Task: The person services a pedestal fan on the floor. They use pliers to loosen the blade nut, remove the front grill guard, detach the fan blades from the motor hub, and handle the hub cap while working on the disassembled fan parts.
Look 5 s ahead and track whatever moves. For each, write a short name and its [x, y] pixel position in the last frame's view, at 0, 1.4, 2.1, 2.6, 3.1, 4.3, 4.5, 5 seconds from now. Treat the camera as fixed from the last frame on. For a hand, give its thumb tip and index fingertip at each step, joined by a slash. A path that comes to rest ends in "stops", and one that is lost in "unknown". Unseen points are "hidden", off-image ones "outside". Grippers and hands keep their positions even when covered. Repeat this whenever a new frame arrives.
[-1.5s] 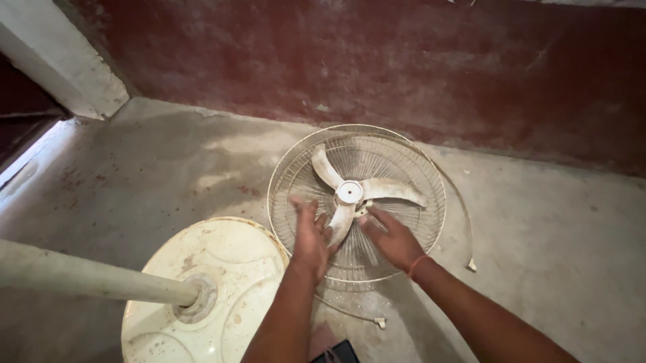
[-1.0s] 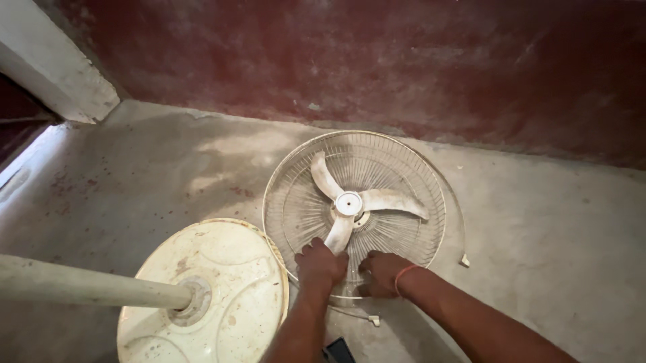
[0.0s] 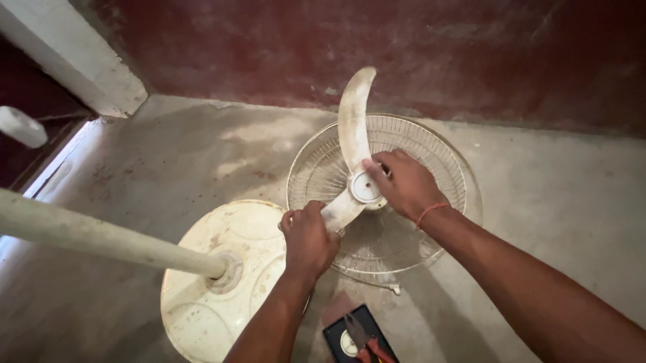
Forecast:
off-white three-blade fan rotor: [366, 187] [313, 51] hidden hidden hidden hidden hidden hidden
left hand: [333, 234]/[323, 205] [299, 146]/[229, 72] unknown
right hand: [367, 164]/[371, 162] outside unknown

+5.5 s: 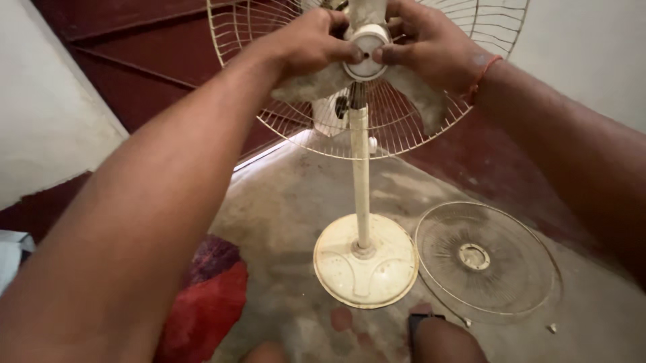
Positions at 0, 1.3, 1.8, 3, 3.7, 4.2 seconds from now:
left hand: [362, 58]/[365, 38] [362, 54]/[363, 33] [364, 55]/[360, 31] [362, 53]/[349, 23] [364, 49]/[350, 24] [364, 62]/[343, 17]

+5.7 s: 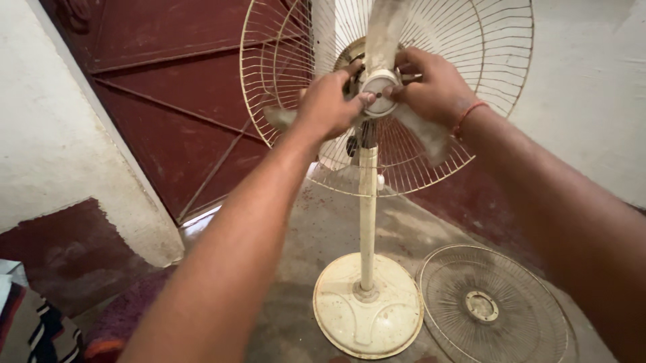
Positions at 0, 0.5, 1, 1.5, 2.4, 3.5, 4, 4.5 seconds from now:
left hand: [375, 99]/[355, 71] [372, 97]/[355, 69] [374, 101]/[357, 72] [379, 101]/[366, 86] [375, 95]/[360, 94] [374, 89]/[361, 106] [375, 92]/[351, 89] [371, 93]/[346, 92]
right hand: [386, 92]/[388, 70] [386, 92]/[385, 63] [387, 97]/[390, 66] [383, 99]/[383, 67] [385, 98]/[390, 60] [376, 96]/[387, 66] [386, 102]/[395, 64] [379, 104]/[391, 62]

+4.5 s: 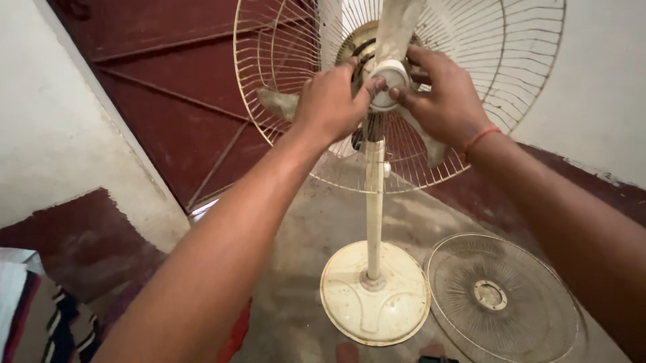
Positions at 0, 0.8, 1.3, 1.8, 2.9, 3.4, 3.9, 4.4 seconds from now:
off-white three-blade fan rotor: [387, 87] [384, 114] [385, 114] [385, 123] [384, 122] [392, 114] [391, 135] [390, 136]
left hand: [381, 80]/[355, 79] [370, 124]/[350, 83] [379, 131]/[368, 116] [378, 143]/[367, 121] [380, 134]/[376, 111] outside outside [351, 109]/[423, 90]
right hand: [389, 92]/[402, 46] [392, 130]/[411, 87] [382, 151]/[403, 115] [371, 173]/[403, 152] [369, 145]/[410, 146] [356, 119]/[412, 112] [363, 139]/[411, 139] [367, 131]/[420, 141]

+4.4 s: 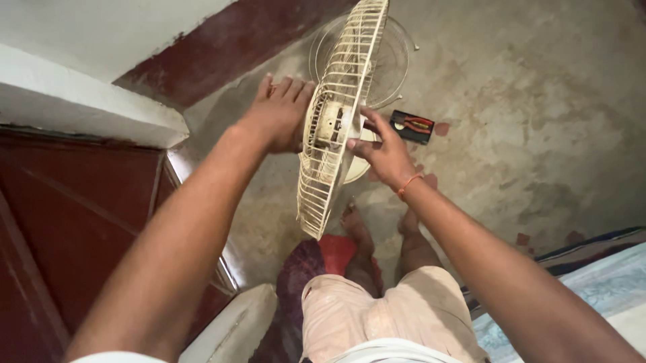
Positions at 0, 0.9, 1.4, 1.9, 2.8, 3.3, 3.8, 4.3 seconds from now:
left hand: [303, 145]/[307, 82] [308, 146]/[314, 98] [300, 143]/[305, 100] [305, 155]/[315, 95] [303, 154]/[309, 100] [304, 141]/[311, 103] [309, 145]/[310, 99] [304, 142]/[306, 102]
right hand: [351, 145]/[360, 108] [351, 152]/[356, 123] [333, 153]/[366, 108] [342, 155]/[353, 106] [338, 155]/[338, 112] [344, 167]/[371, 119] [348, 154]/[359, 113] [344, 147]/[357, 112]

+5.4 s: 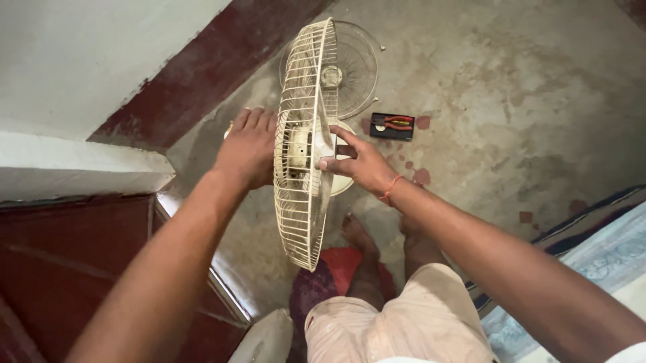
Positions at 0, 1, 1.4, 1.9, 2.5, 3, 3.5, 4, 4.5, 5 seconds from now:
left hand: [286, 163]/[277, 114] [333, 95]/[354, 54] [350, 61]/outside [373, 45]/outside [446, 20]/outside [481, 41]/outside [439, 72]/[413, 32] [385, 124]/[369, 99] [369, 136]/[358, 124] [378, 129]/[367, 134]
right hand: [323, 166]/[329, 127] [511, 5]/[422, 4] outside outside outside outside outside [408, 38]/[374, 71] [388, 75]/[365, 103] [386, 77]/[365, 103]

